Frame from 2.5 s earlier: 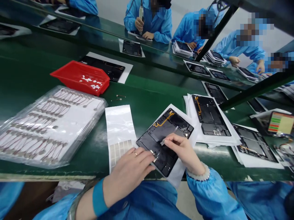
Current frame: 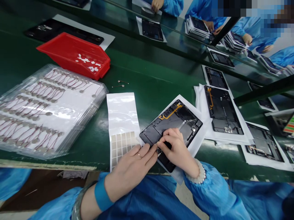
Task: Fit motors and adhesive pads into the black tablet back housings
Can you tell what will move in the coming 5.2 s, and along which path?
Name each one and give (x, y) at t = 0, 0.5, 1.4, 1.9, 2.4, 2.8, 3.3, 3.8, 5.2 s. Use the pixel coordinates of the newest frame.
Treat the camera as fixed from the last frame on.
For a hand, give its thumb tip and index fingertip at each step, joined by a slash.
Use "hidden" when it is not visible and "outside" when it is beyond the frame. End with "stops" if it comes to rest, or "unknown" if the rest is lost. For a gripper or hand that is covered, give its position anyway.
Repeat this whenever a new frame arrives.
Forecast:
black tablet housing on white liner: (216, 78) (216, 78) (216, 78) (216, 78) (216, 78) (216, 78) (216, 78) (216, 78) (202, 81)
left hand: (150, 159)/(157, 153) (144, 158)/(156, 153) (146, 158)/(157, 153) (150, 160)/(157, 154) (154, 150)/(157, 150) (155, 152)/(157, 149) (156, 151)/(157, 149) (155, 152)/(155, 151) (113, 142)/(113, 145)
right hand: (159, 141)/(160, 147) (158, 142)/(160, 146) (159, 141)/(159, 147) (160, 139)/(163, 141) (169, 132)/(170, 134) (169, 132)/(170, 135) (169, 133)/(170, 135) (169, 132)/(170, 135) (220, 92)/(214, 91)

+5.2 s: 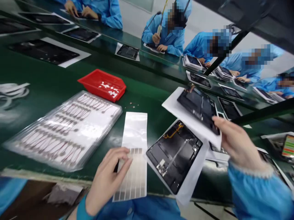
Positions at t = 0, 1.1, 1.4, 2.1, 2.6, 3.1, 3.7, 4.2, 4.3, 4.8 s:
black tablet housing on white liner: (198, 109) (185, 152) stops
white sheet of adhesive pads: (133, 152) (129, 156) (130, 156) (126, 161) (127, 154) stops
small beige adhesive pad: hidden (133, 156) (134, 154) (132, 162) (154, 170) (169, 161) stops
left hand: (127, 159)/(127, 161) (130, 158)/(132, 145) (132, 153)/(130, 153) (130, 156)/(131, 148) (153, 170)/(149, 181) (161, 175)/(164, 170) (161, 175)/(166, 171) (159, 175)/(165, 171) (159, 175)/(166, 171) (161, 178)/(164, 174)
right hand: (213, 119)/(209, 117) (141, 154)/(139, 151) (136, 155)/(136, 152) (136, 160)/(136, 162) (162, 164)/(159, 162) (171, 159)/(172, 164) (170, 159)/(170, 164) (170, 159)/(170, 164) (170, 159)/(170, 164) (176, 153)/(175, 152)

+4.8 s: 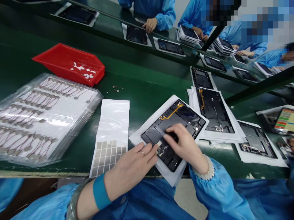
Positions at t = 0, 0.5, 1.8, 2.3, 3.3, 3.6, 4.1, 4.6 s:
left hand: (150, 161)/(155, 157) (156, 161)/(158, 152) (155, 160)/(156, 153) (123, 175)/(125, 169) (33, 125)/(45, 122) (9, 122)/(37, 117) (34, 126)/(36, 131) outside/(12, 125)
right hand: (166, 135)/(166, 135) (169, 132)/(168, 133) (168, 133)/(167, 135) (168, 135)/(167, 135) (82, 142)/(87, 148) (56, 127)/(63, 134) (57, 129)/(62, 135) outside

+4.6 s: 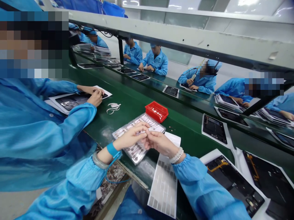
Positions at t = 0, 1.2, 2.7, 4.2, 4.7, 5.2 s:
black tablet housing on white liner: (227, 183) (227, 183) (218, 188) (206, 219) stops
black tablet housing on white liner: (215, 129) (215, 129) (215, 129) (215, 129) (188, 110) (230, 162)
black tablet housing on white liner: hidden hidden outside hidden (220, 128) (220, 128)
left hand: (147, 132)/(146, 137) (170, 162)/(172, 159) outside unknown
right hand: (146, 132)/(144, 139) (175, 162)/(174, 168) (245, 200)/(247, 202) unknown

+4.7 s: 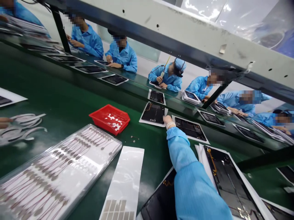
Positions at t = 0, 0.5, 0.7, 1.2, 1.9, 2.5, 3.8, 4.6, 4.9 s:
black tablet housing on white liner: (153, 113) (195, 173) (190, 203) (186, 200) stops
white sheet of adhesive pads: (120, 194) (120, 194) (120, 194) (126, 207) (127, 211) (122, 206) stops
small beige adhesive pad: hidden hidden hidden (128, 210) (126, 212) outside (172, 219) stops
right hand: (160, 116)/(162, 116) (215, 196)/(210, 186) outside (133, 218)/(131, 215) (132, 206)/(129, 212) outside (173, 215)/outside stops

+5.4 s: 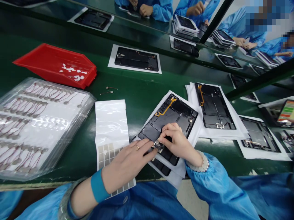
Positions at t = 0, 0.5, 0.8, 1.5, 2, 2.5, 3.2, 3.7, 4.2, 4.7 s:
left hand: (144, 153)/(156, 151) (144, 152)/(156, 151) (144, 152)/(156, 151) (150, 152)/(157, 152) (154, 146)/(156, 149) (159, 149)/(159, 147) (157, 151)/(156, 147) (159, 164)/(156, 150) (20, 128)/(39, 126) (47, 111)/(41, 109)
right hand: (159, 137)/(159, 142) (159, 138)/(159, 142) (159, 139)/(159, 142) (168, 126)/(166, 126) (169, 127)/(167, 130) (169, 127)/(167, 130) (169, 127)/(167, 130) (168, 126)/(167, 130) (166, 129)/(167, 129) (134, 132)/(140, 137)

